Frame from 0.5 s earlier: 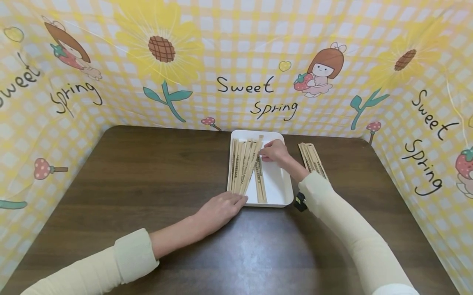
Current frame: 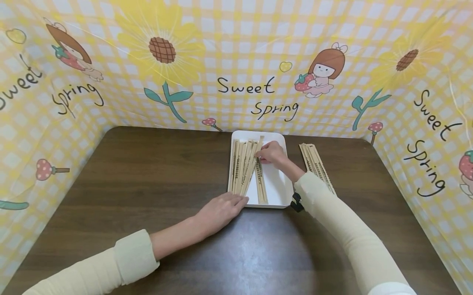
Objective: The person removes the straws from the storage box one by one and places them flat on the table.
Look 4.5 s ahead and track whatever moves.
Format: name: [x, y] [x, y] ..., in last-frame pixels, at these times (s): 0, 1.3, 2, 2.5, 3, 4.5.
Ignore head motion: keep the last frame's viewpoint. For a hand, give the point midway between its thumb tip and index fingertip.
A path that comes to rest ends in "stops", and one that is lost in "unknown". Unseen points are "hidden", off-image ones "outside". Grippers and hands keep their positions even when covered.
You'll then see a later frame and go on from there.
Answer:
paper-wrapped straw: [261, 174] [277, 167] [304, 167] [318, 170] stops
right hand: [250, 153] [270, 142] [294, 141] [305, 145] [305, 149] [302, 153]

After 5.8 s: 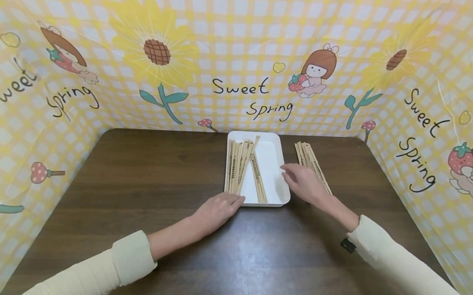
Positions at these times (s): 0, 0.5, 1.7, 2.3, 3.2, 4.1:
left hand: [231, 200] [231, 200] [238, 179] [237, 161] stops
right hand: [274, 170] [267, 198] stops

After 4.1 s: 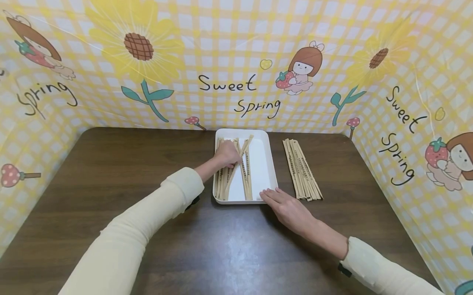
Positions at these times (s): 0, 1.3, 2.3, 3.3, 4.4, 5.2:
paper-wrapped straw: [228, 169] [211, 164] [178, 177] [178, 177] [181, 174] [181, 174]
left hand: [228, 160] [207, 149] [175, 165] [176, 161] [231, 147] [238, 151]

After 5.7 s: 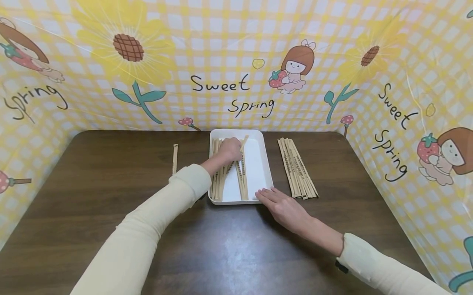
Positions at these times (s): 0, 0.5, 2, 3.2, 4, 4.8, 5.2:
paper-wrapped straw: [232, 164] [233, 164] [205, 157] [169, 172] stops
left hand: [228, 154] [230, 155] [203, 138] [165, 158] [164, 162] [190, 149] [207, 148]

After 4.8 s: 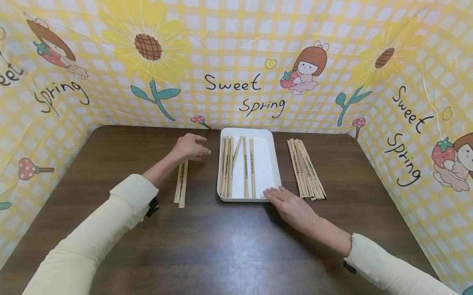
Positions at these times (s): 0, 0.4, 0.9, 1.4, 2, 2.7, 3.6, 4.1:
paper-wrapped straw: [245, 167] [245, 167] [245, 167] [245, 167] [246, 167] [244, 167] [229, 160] [194, 161]
left hand: [201, 146] [217, 146] [232, 149] [238, 155] [238, 162] [238, 162] [221, 153] [191, 151]

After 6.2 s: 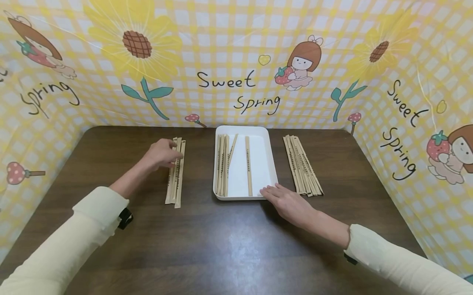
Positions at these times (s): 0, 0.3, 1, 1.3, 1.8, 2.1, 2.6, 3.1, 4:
paper-wrapped straw: [248, 166] [248, 166] [248, 166] [248, 166] [248, 166] [249, 166] [249, 166] [245, 167] [239, 159]
left hand: [174, 150] [195, 147] [231, 152] [239, 156] [241, 157] [242, 160] [242, 161] [240, 160] [235, 146]

